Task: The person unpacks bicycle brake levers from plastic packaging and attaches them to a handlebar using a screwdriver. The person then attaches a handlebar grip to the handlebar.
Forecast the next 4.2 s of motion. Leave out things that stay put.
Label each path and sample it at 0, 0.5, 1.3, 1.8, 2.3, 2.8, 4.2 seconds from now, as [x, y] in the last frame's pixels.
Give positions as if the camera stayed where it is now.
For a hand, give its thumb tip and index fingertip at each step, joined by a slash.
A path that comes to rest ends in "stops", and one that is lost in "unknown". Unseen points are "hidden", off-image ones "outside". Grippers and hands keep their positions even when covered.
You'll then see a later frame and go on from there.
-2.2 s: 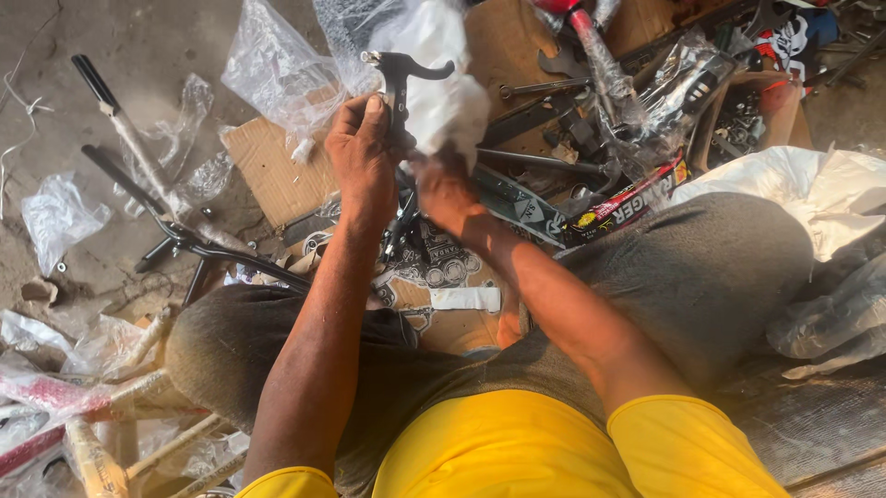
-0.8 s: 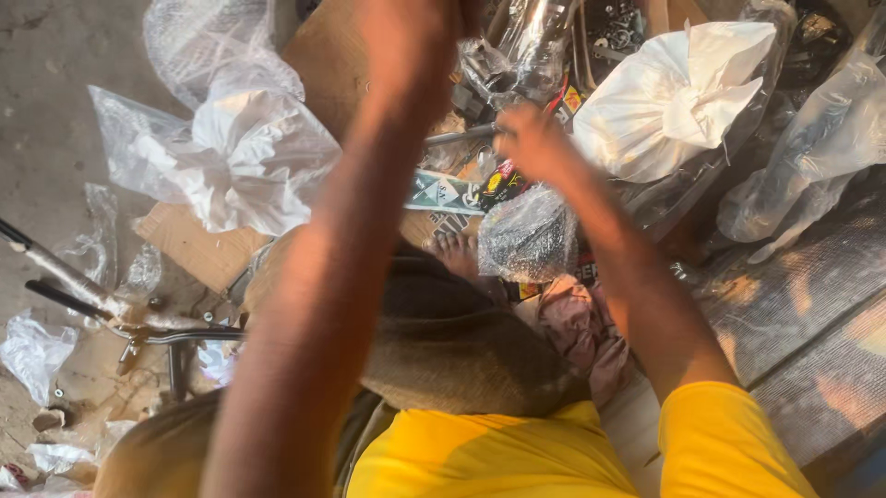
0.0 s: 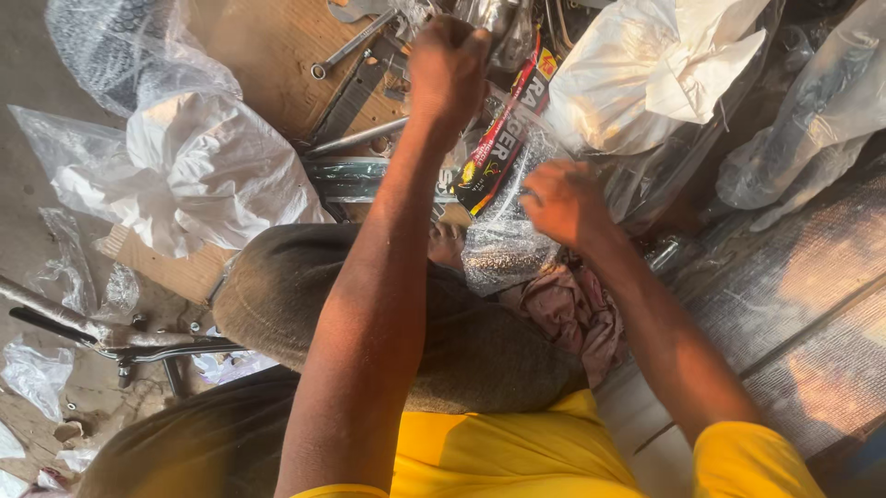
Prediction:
black brake lever: [478, 28] [430, 47] outside outside outside outside [140, 258]
red screwdriver: hidden hidden [523, 179] [347, 184] [139, 283] [151, 246] [165, 253]
small bubble wrap packet: [509, 235] [568, 278] [589, 261] [589, 261] hidden hidden hidden
left hand: [480, 31]/[477, 47] [445, 52]/[440, 58] [278, 1]/outside outside outside outside [74, 231]/[55, 216]
right hand: [525, 206]/[530, 199] [545, 229]/[547, 226] [514, 184]/[503, 185] [374, 176]/[313, 150] [219, 316]/[149, 265] [196, 284]/[153, 228] [220, 267]/[188, 228]

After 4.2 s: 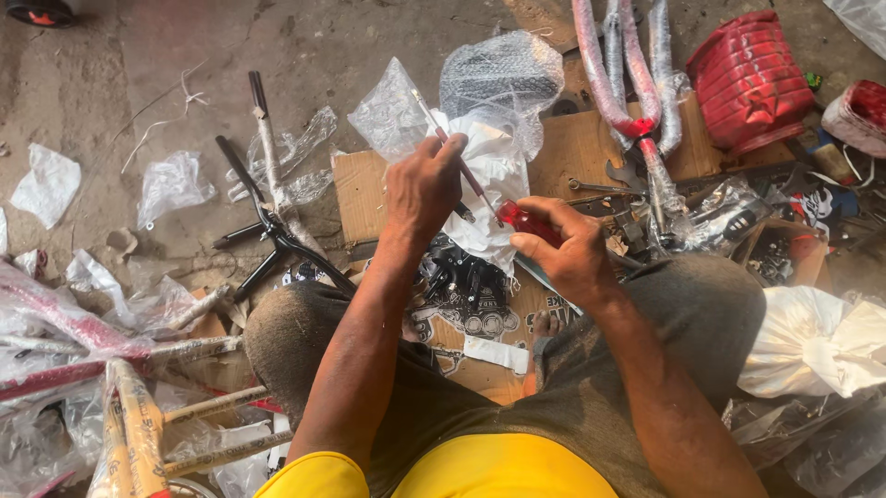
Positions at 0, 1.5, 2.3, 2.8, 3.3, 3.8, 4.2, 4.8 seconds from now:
black brake lever: [454, 194] [350, 115] [390, 115] [409, 128] [420, 135] [434, 139] [420, 140] [393, 153]
red screwdriver: [496, 205] [509, 204] [494, 216] [499, 215] [519, 221] [514, 217] [528, 205] [425, 244]
left hand: [447, 151]/[455, 138] [338, 116]/[364, 123] [369, 103]/[376, 125] [394, 110]/[392, 142] [409, 117]/[405, 150] [418, 125]/[413, 154] [402, 124]/[395, 150] [378, 151]/[378, 147]
right hand: [519, 239]/[525, 205] [525, 240]/[528, 209] [514, 255]/[521, 223] [527, 250]/[532, 214] [553, 238]/[546, 222] [551, 254]/[550, 209] [494, 239]/[508, 232] [428, 254]/[426, 230]

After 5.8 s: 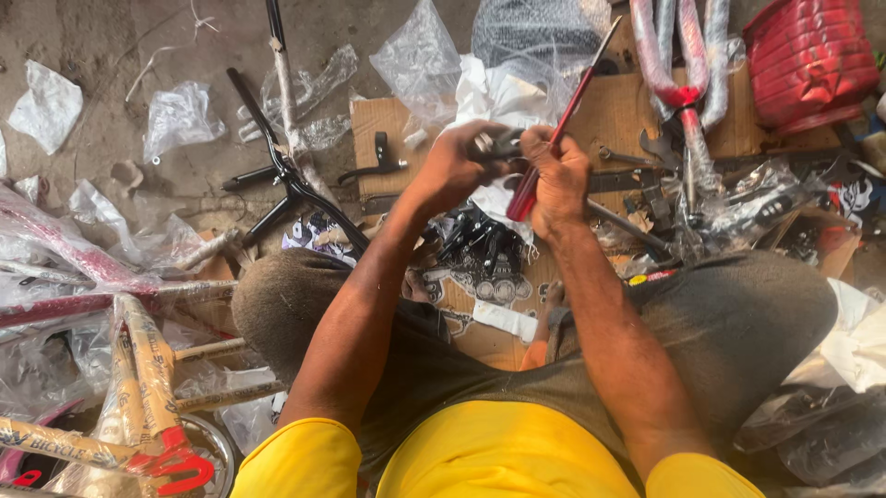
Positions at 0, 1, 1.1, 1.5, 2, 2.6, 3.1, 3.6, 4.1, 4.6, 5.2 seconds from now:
white plastic bag: [498, 108] [498, 108] [498, 108] [498, 108] [498, 108] [498, 126] [523, 120] [573, 144] stops
black brake lever: [498, 147] [436, 95] [437, 96] [447, 100] [447, 101] [410, 124] [416, 159] [445, 141] hidden hidden hidden
red screwdriver: [554, 138] [520, 185] [520, 186] [523, 201] [518, 184] [508, 186] [505, 205] [503, 222] [501, 238] [523, 210] [502, 257]
left hand: [499, 161]/[498, 125] [447, 106]/[431, 87] [448, 106]/[433, 87] [451, 109]/[441, 92] [455, 107]/[445, 96] [410, 127]/[406, 116] [393, 136]/[386, 123] [438, 119]/[426, 111] [458, 141]/[449, 132] [465, 140]/[459, 131] [460, 141]/[457, 133]
right hand: [531, 138]/[534, 133] [529, 233]/[539, 185] [533, 233]/[543, 185] [548, 222]/[534, 209] [539, 218]/[539, 181] [486, 190]/[513, 156] [582, 138]/[593, 130] [511, 204]/[521, 212] [484, 234]/[503, 239] [516, 161]/[497, 174] [482, 205]/[484, 222]

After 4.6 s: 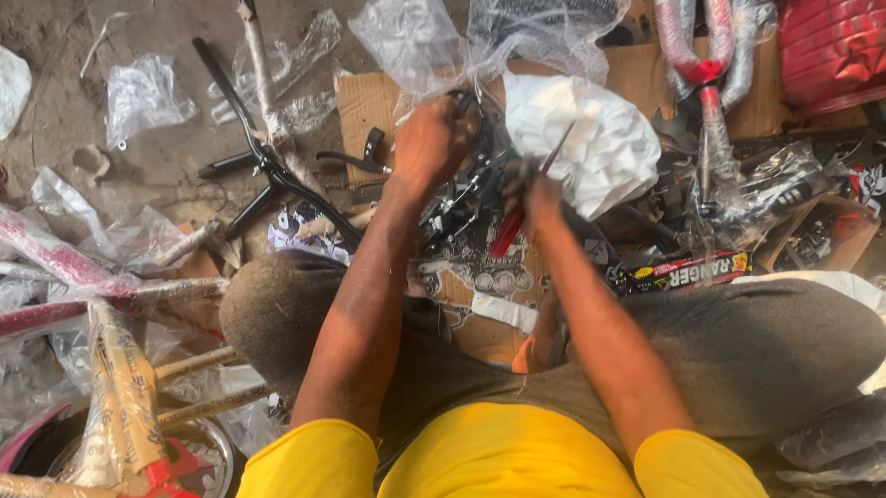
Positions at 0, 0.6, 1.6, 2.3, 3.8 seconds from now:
red screwdriver: [526, 201] [502, 249] [526, 190] [502, 213] [609, 156]
left hand: [463, 124]/[457, 112] [458, 125]/[455, 114] [471, 139]/[467, 124] [456, 135]/[454, 129] [474, 98]/[481, 113]
right hand: [519, 147]/[498, 160] [481, 193]/[483, 211] [533, 114]/[510, 130] [468, 162]/[475, 168] [588, 106]/[583, 128]

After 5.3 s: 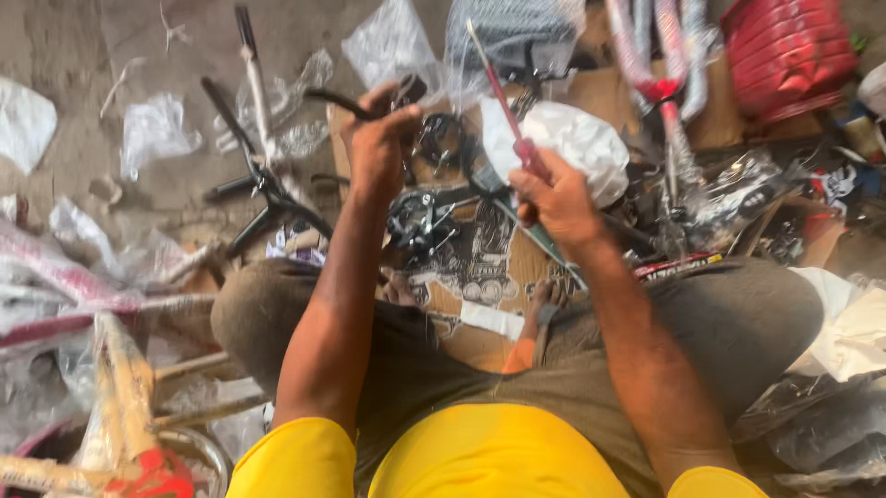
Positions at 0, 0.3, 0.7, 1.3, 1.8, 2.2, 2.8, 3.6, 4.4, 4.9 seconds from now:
black brake lever: [388, 102] [380, 101] [388, 99] [389, 100] [393, 100] [417, 107] [417, 118] [366, 85] stops
black brake lever: [526, 86] [526, 86] [526, 86] [526, 86] [526, 86] [526, 86] [526, 86] [497, 90] [445, 75] [445, 62]
red screwdriver: [515, 131] [493, 180] [495, 176] [490, 176] [498, 181] [499, 182] [481, 167] [515, 100] [483, 129] [520, 172]
left hand: [415, 112]/[402, 86] [400, 110]/[382, 80] [403, 111]/[388, 79] [401, 113]/[388, 82] [403, 117]/[392, 92] [420, 113]/[424, 98] [413, 135]/[407, 105] [446, 143]/[437, 139] [465, 95]/[461, 92] [435, 88]/[442, 68]
right hand: [506, 184]/[509, 165] [512, 222]/[521, 180] [510, 216]/[520, 180] [509, 217]/[518, 178] [528, 200]/[531, 179] [513, 219]/[518, 179] [488, 182]/[496, 168] [508, 113]/[515, 105] [464, 85]/[458, 101] [524, 174]/[510, 164]

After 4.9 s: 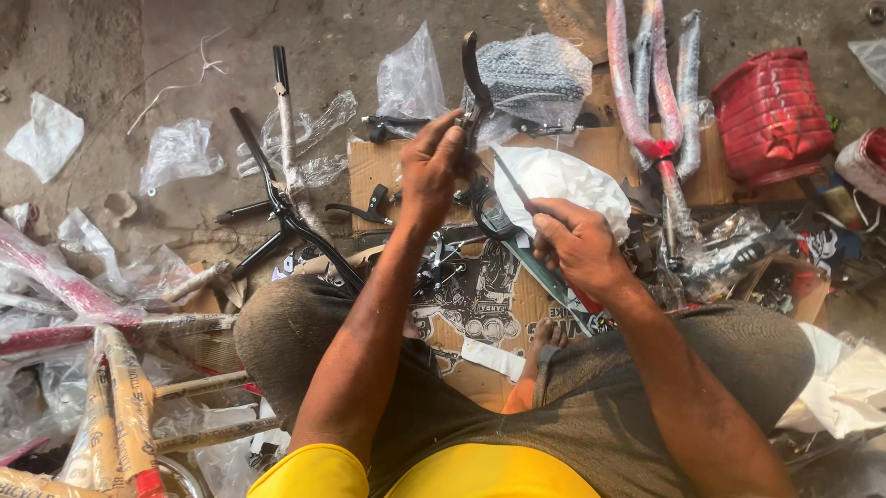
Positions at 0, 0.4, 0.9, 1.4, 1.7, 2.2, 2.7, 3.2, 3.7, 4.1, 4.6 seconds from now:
black brake lever: [473, 111] [486, 125] [494, 131] [505, 144] [504, 151] [531, 186] [524, 175] [595, 145] [587, 217] [541, 191] [487, 191]
red screwdriver: [533, 214] [539, 216] [548, 235] [538, 212] [556, 212] hidden hidden hidden hidden hidden hidden
black handlebar with stem: [288, 223] [288, 223] [288, 223] [288, 223] [288, 223] [288, 223] [275, 229] [368, 137] [465, 236] [455, 238] [430, 223]
left hand: [459, 133]/[466, 117] [466, 140]/[469, 129] [473, 142]/[476, 131] [485, 158]/[486, 146] [489, 170]/[487, 158] [384, 157]/[368, 151] [276, 206]/[256, 214] [382, 160]/[369, 146] [484, 246]/[470, 223] [523, 265]/[516, 252] [504, 284]/[506, 272]
right hand: [537, 216]/[524, 207] [538, 214]/[525, 202] [538, 218]/[527, 209] [531, 214]/[533, 212] [536, 214]/[551, 202] [514, 186]/[510, 201] [537, 160]/[504, 179] [631, 120]/[584, 127] [627, 184]/[579, 192] [532, 176]/[525, 187] [415, 215]/[417, 207]

